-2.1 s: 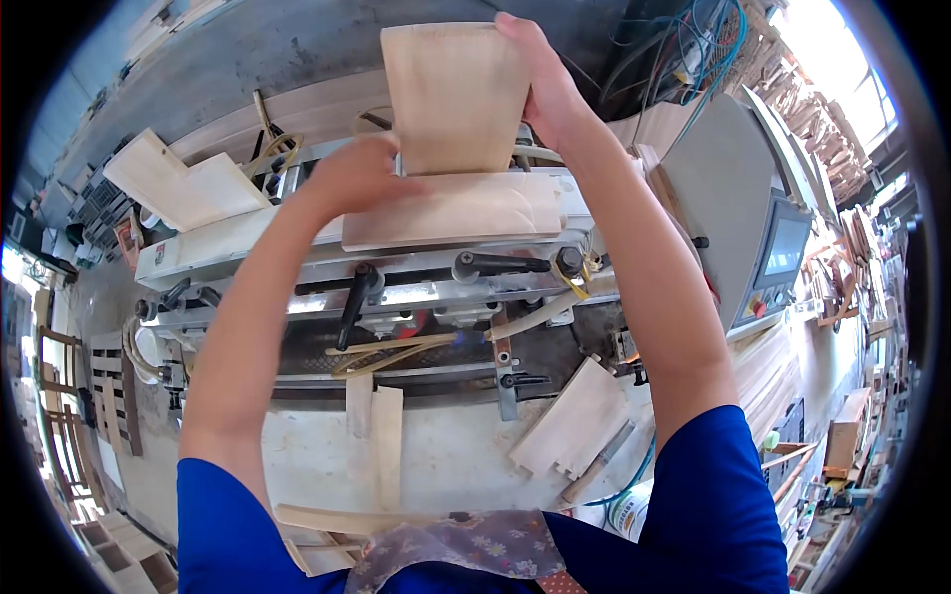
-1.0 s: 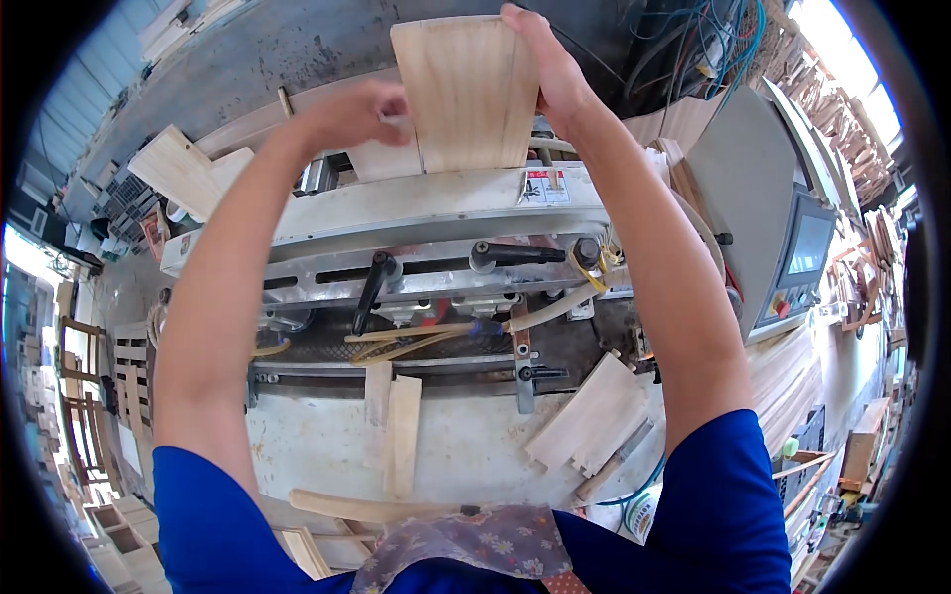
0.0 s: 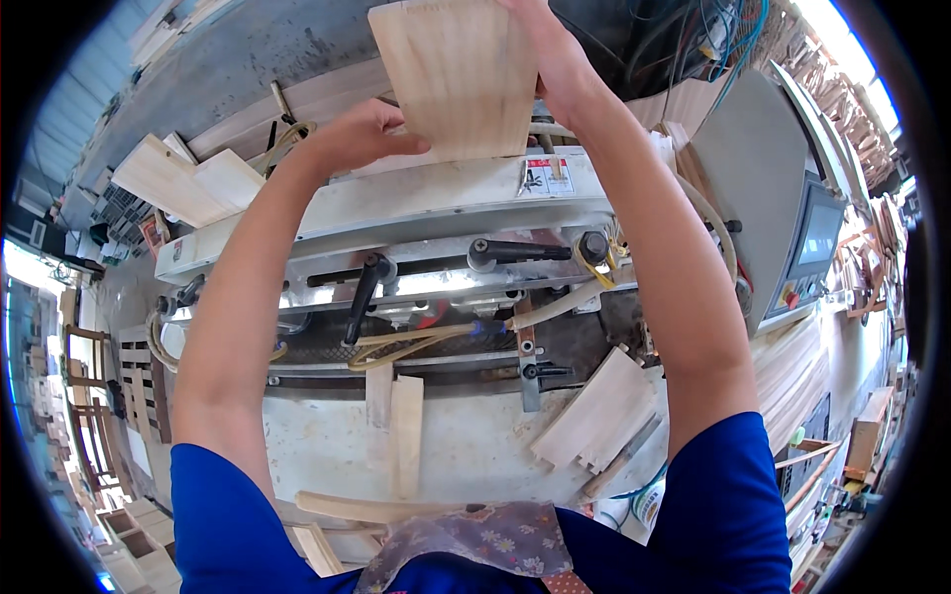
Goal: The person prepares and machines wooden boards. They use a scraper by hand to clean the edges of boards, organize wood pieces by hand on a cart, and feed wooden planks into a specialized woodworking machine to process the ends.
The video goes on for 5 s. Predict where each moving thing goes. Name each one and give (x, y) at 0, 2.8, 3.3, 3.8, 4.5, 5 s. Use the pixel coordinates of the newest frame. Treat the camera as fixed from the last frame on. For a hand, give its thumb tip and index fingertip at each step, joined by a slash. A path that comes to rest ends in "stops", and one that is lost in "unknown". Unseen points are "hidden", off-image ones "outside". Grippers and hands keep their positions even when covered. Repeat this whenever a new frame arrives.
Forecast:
wide pale wooden board: (459, 80) outside outside outside (381, 46) (465, 96)
left hand: (425, 147)/(423, 140) (354, 6)/(357, 9) (347, 3)/(353, 3) (331, 15)/(343, 16) (328, 101)/(326, 79) (353, 416)/(334, 391)

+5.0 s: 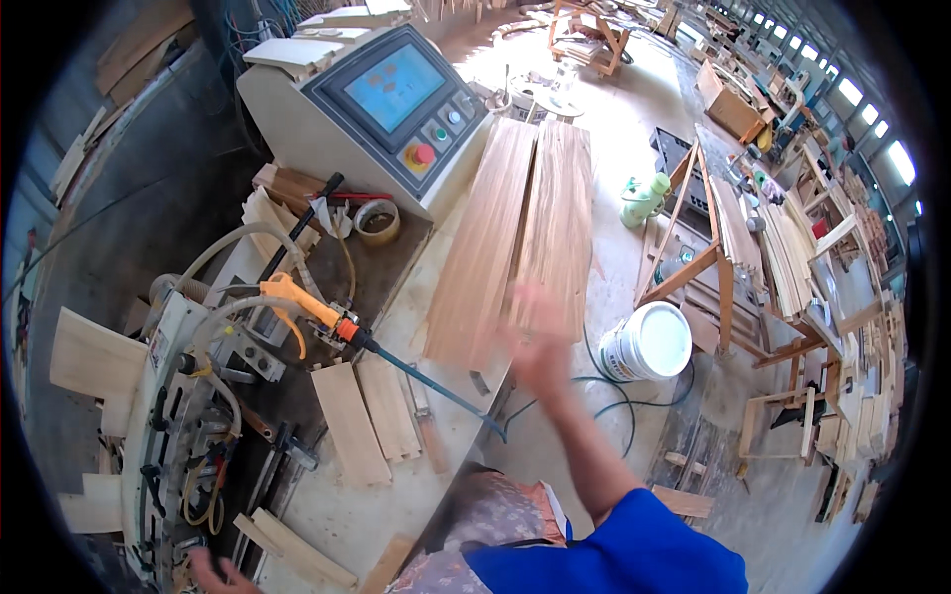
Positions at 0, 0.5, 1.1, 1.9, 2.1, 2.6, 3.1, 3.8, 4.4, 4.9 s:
long wooden plank: (559, 223) (562, 224) (574, 256) (184, 413) (527, 582) (395, 549) (355, 505) (335, 493) (323, 495) (320, 499)
left hand: (223, 555)/(203, 547) (327, 543)/(322, 536) (359, 543)/(359, 533) outside/(345, 584) (373, 592)/(381, 589) (357, 556)/(363, 547) (372, 508)/(333, 477) (326, 476)/(295, 448) (336, 502)/(290, 468) (351, 565)/(300, 530)
right hand: (498, 327)/(516, 295) (523, 260)/(581, 234) (580, 291)/(592, 299) (407, 533)/(392, 518) (643, 524)/(598, 501) (568, 566)/(544, 538) (468, 524)/(466, 517) (420, 498)/(424, 502) (371, 537)/(351, 493) (370, 539)/(347, 493)

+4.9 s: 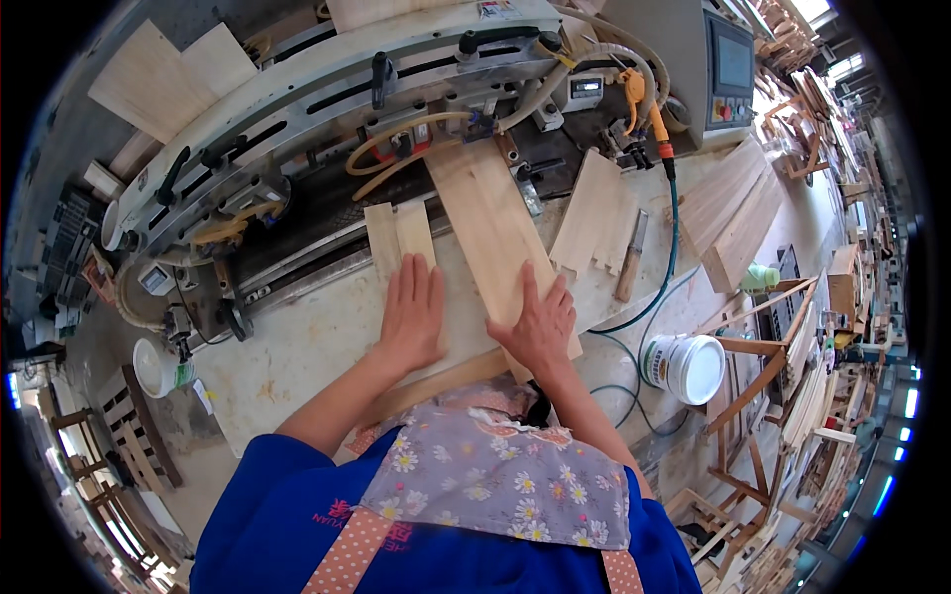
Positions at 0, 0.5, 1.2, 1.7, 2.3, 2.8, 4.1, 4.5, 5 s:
long wooden plank: (498, 249) (501, 250) (501, 250) (498, 248) (501, 247) (502, 259) (483, 263) (479, 264) (474, 267)
long wooden plank: (721, 193) (721, 193) (721, 193) (721, 193) (721, 193) (721, 193) (719, 193) (712, 210) (770, 256)
short pale wooden strip: (421, 267) (418, 230) (426, 209) (414, 185) stops
left hand: (440, 341)/(434, 268) (441, 307)/(436, 239) (450, 261)/(444, 222) (428, 214)/(429, 190) (483, 253)/(484, 258) (480, 243)/(486, 252) (465, 247)/(466, 249) (461, 250)/(461, 249) (455, 248)/(457, 248)
right hand: (499, 323)/(533, 262) (498, 323)/(533, 262) (500, 324)/(534, 263) (500, 324)/(533, 263) (497, 324)/(534, 263) (625, 197)/(610, 203) (691, 247)/(681, 247) (700, 257)/(684, 249) (747, 275)/(743, 281)

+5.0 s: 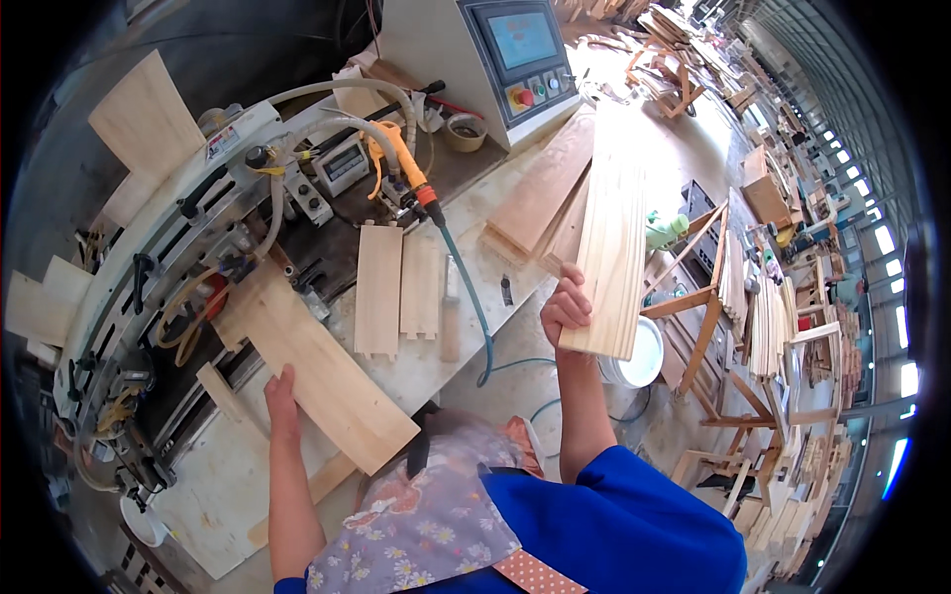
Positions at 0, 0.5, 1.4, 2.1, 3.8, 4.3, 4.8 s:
long wooden plank: (612, 238) (400, 247) (199, 499) (187, 533) (209, 487) (202, 477) (200, 476)
left hand: (288, 364)/(297, 360) (263, 376)/(275, 364) (149, 505)/(152, 480) (166, 541)/(160, 520) (238, 518)/(250, 518) (225, 504)/(240, 505) (229, 503)/(242, 505)
right hand: (591, 273)/(584, 283) (482, 343)/(453, 364) (305, 431)/(333, 439) (296, 451)/(294, 433) (229, 476)/(240, 475) (216, 463)/(229, 465) (217, 465)/(229, 468)

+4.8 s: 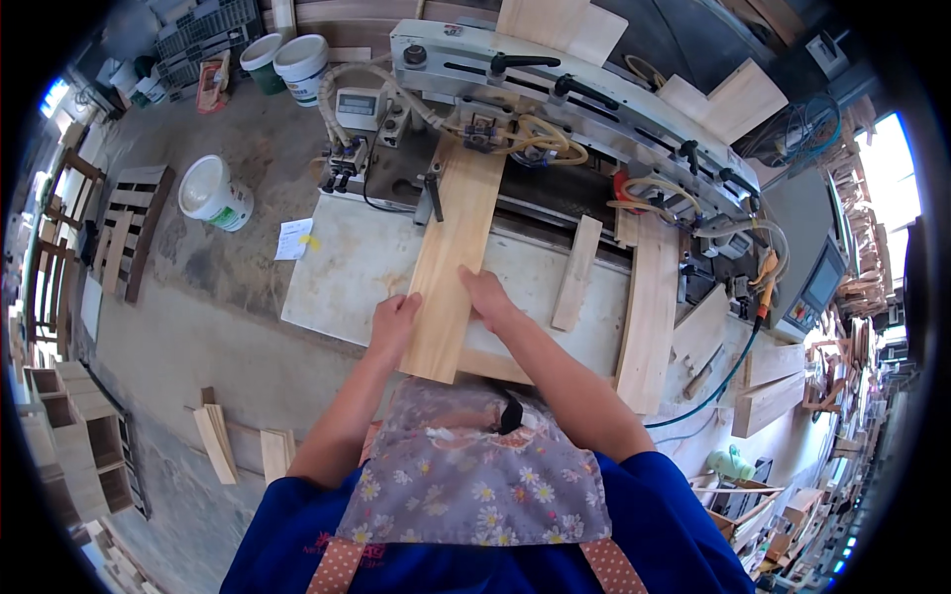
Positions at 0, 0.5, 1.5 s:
short pale wooden strip: (576, 273) (576, 273) (512, 190)
left hand: (417, 297)/(419, 310) (501, 248)/(492, 213) (480, 235)/(474, 202)
right hand: (461, 265)/(453, 278) (460, 264)/(449, 261) (491, 237)/(506, 203)

